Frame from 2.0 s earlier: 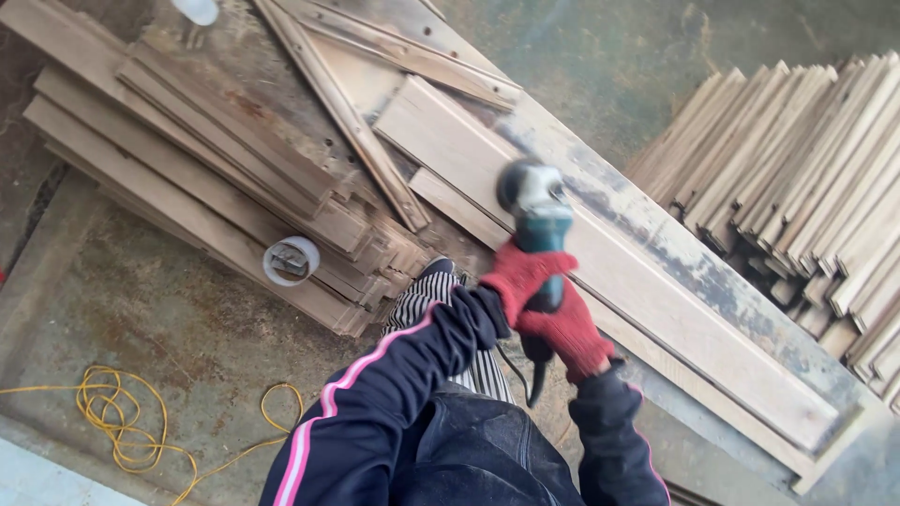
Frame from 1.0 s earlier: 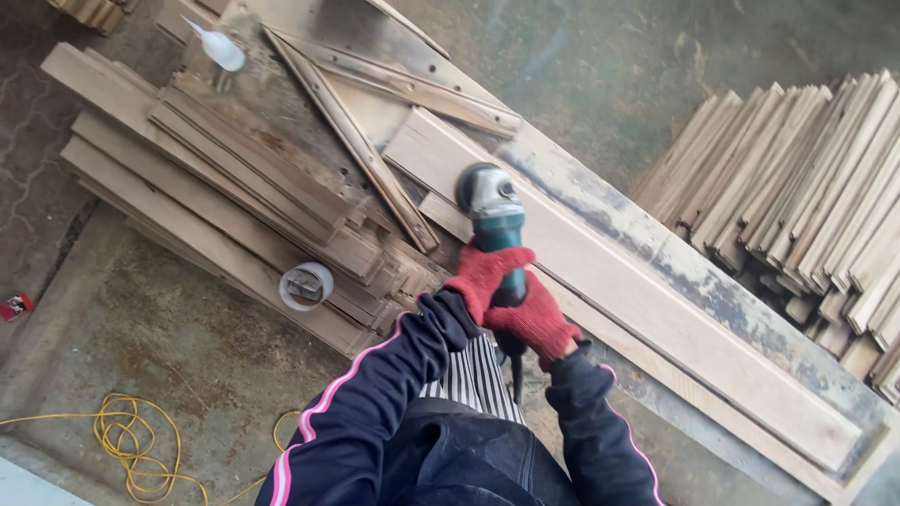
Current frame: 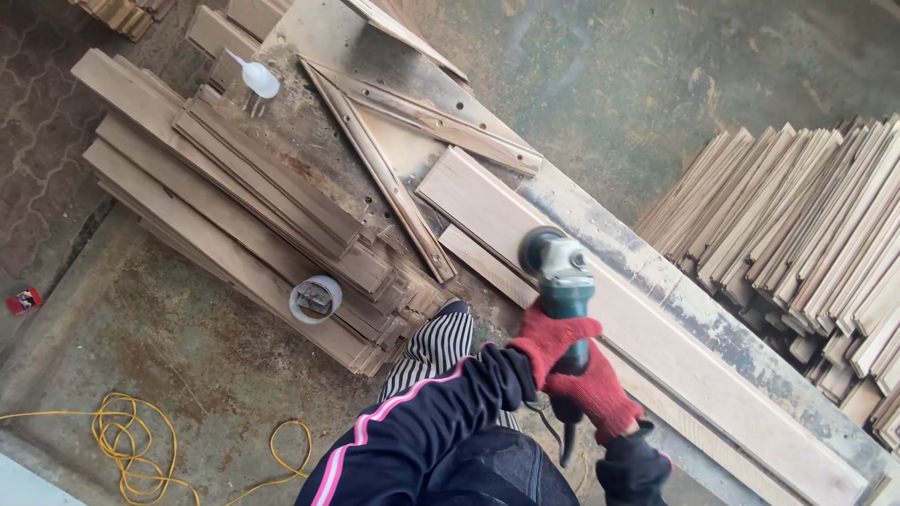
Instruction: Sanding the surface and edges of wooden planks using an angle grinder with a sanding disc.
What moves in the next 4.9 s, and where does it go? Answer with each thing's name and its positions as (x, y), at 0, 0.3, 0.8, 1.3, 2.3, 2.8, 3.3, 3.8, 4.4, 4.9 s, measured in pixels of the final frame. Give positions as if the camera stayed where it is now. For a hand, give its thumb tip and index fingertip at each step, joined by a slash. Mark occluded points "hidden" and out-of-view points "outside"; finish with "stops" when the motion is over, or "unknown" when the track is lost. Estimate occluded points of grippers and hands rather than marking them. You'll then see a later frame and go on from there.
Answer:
teal angle grinder with sanding disc: (565, 295) (473, 212) (578, 276) (655, 365) (512, 250) (452, 227) (508, 272) (545, 269) (616, 344) (559, 301)
left hand: (592, 330)/(576, 303) (511, 231)/(489, 220) (613, 307)/(583, 284) (682, 407)/(659, 373) (547, 273)/(523, 254) (485, 242)/(462, 232) (545, 289)/(524, 274) (581, 298)/(553, 278) (641, 382)/(623, 357) (589, 322)/(560, 306)
right hand: (544, 384)/(558, 352) (454, 309)/(478, 273) (542, 362)/(564, 338) (612, 440)/(625, 418) (486, 347)/(510, 313) (439, 324)/(466, 289) (481, 361)/(504, 325) (510, 356)/(536, 327) (563, 411)/(584, 389) (535, 378)/(559, 348)

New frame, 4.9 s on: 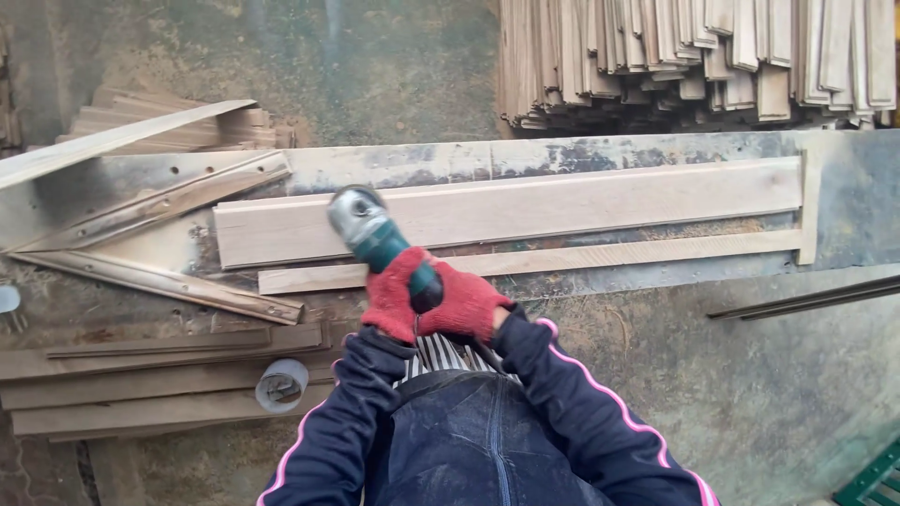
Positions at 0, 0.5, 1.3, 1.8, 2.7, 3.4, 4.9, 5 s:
teal angle grinder with sanding disc: (382, 247) (599, 255) (642, 260) (451, 277) (511, 264) (452, 268) (275, 251) (235, 255)
left hand: (421, 242)/(399, 245) (647, 283)/(611, 260) (690, 289)/(649, 267) (492, 289)/(464, 278) (551, 280)/(524, 267) (492, 276)/(468, 268) (315, 251)/(301, 249) (273, 247)/(265, 248)
right hand: (399, 332)/(424, 280) (576, 341)/(593, 312) (612, 343)/(628, 320) (466, 369)/(483, 317) (509, 355)/(525, 310) (452, 362)/(471, 318) (290, 349)/(313, 299) (263, 348)/(286, 297)

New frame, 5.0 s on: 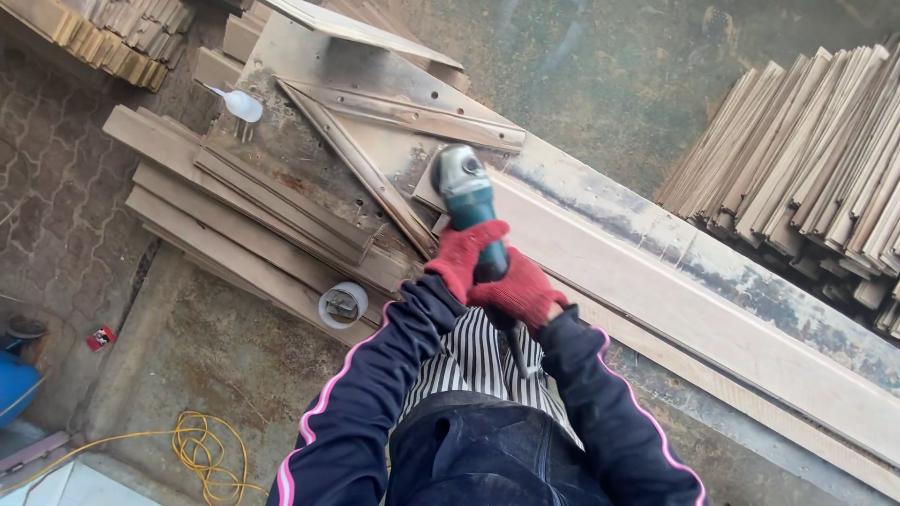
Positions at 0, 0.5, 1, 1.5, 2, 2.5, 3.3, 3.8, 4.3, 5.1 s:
teal angle grinder with sanding disc: (471, 208) (603, 281) (649, 349) (483, 219) (629, 315) outside outside outside outside outside
long pale grooved wooden plank: (675, 315) (675, 315) (675, 315) (675, 315) (675, 315) (675, 315) (778, 314) outside (887, 138) (622, 277)
left hand: (506, 222)/(485, 214) (647, 311)/(617, 291) (675, 389)/(656, 361) (511, 230)/(496, 236) (641, 336)/(621, 319) outside (808, 363)/(812, 319) outside outside (615, 293)/(612, 282)
right hand: (454, 299)/(482, 265) (562, 369)/(582, 346) (612, 427)/(625, 407) (470, 307)/(492, 275) (602, 400)/(626, 365) outside outside outside outside outside

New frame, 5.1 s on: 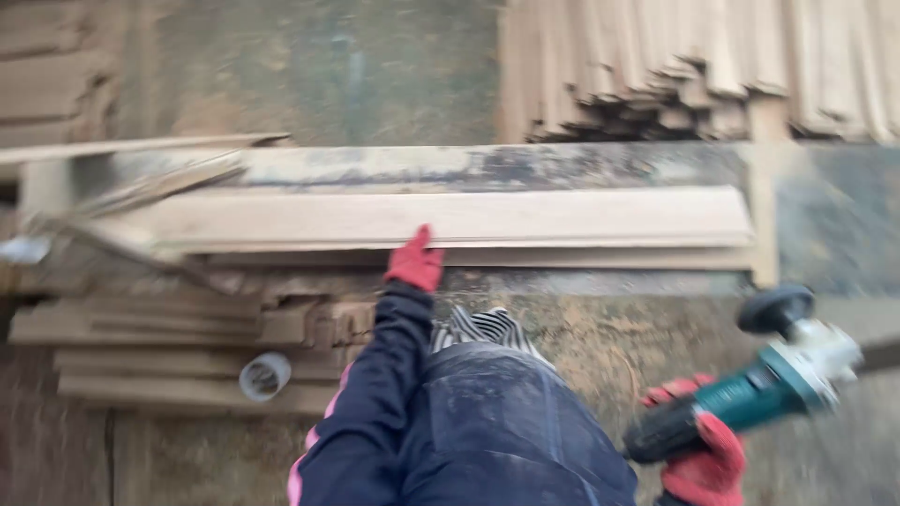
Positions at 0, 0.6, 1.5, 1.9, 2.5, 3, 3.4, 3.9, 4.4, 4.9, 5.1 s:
teal angle grinder with sanding disc: (752, 394) (551, 315) (332, 229) (308, 227) (293, 226) (232, 224) (184, 232) (191, 228) (326, 218) (352, 216) (290, 211)
long pale grooved wooden plank: (443, 219) (435, 216) (325, 206) stops
left hand: (422, 232)/(421, 226) (387, 228)/(384, 242) (324, 257)/(348, 235) (321, 237)/(334, 233) (317, 242)/(330, 235) (269, 233)/(282, 231) (220, 231)/(233, 231) (222, 228)/(238, 230) (354, 232)/(362, 225) (365, 231)/(377, 222) (317, 224)/(329, 216)

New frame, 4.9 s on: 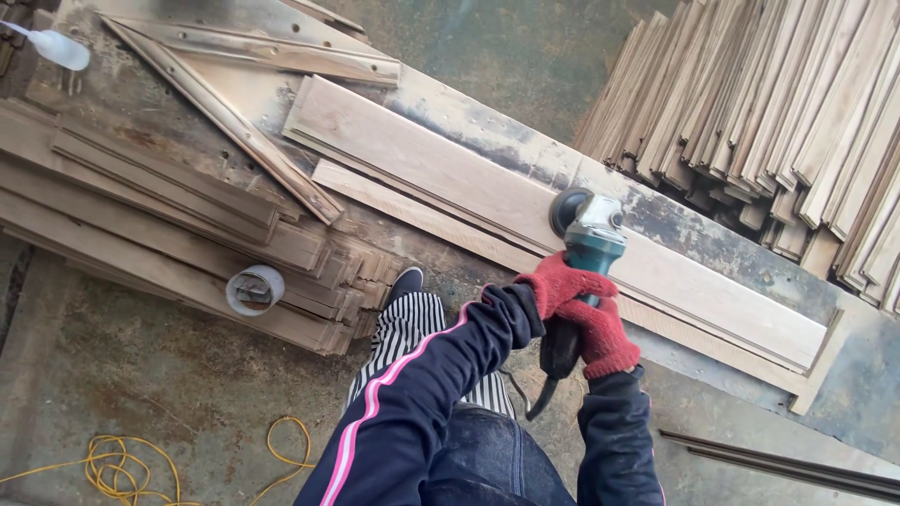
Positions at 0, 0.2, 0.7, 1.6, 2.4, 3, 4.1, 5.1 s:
teal angle grinder with sanding disc: (588, 256) (530, 218) (359, 144) (488, 202) (488, 212) (334, 164) (335, 160) (338, 168)
left hand: (609, 287)/(588, 262) (555, 248)/(538, 227) (397, 167)/(386, 161) (505, 236)/(502, 224) (510, 244)/(494, 229) (382, 194)/(370, 186) (378, 186)/(367, 176) (383, 190)/(375, 182)
right hand: (544, 303)/(559, 291) (485, 277)/(500, 261) (329, 203)/(348, 181) (452, 264)/(462, 247) (447, 273)/(458, 256) (297, 233)/(309, 210) (300, 228)/(310, 205) (305, 238)/(314, 219)

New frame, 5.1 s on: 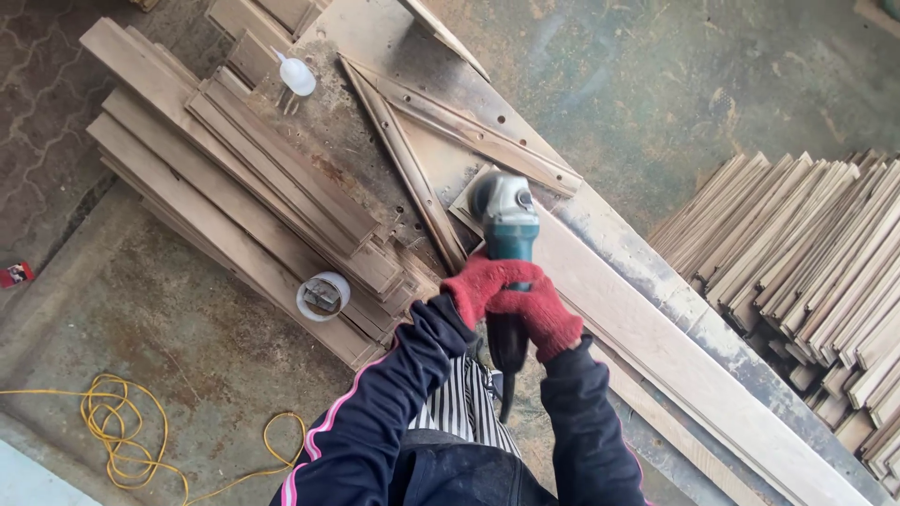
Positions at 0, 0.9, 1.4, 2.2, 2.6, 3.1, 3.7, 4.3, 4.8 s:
teal angle grinder with sanding disc: (509, 243) (567, 277) (613, 318) (695, 399) (682, 407) (523, 250) (615, 334) (669, 396) (522, 269)
left hand: (535, 271)/(516, 252) (590, 311)/(571, 289) (625, 354)/(610, 330) (696, 436)/(684, 413) (689, 449)/(667, 412) (528, 295)/(526, 275) (617, 381)/(609, 351) (686, 435)/(656, 401) (535, 319)/(534, 290)
right hand: (481, 310)/(486, 290) (537, 340)/(540, 323) (569, 368)/(575, 353) (645, 439)/(654, 427) (634, 450)/(640, 439) (487, 312)/(495, 292) (578, 388)/(585, 371) (624, 439)/(629, 424) (494, 333)/(498, 311)

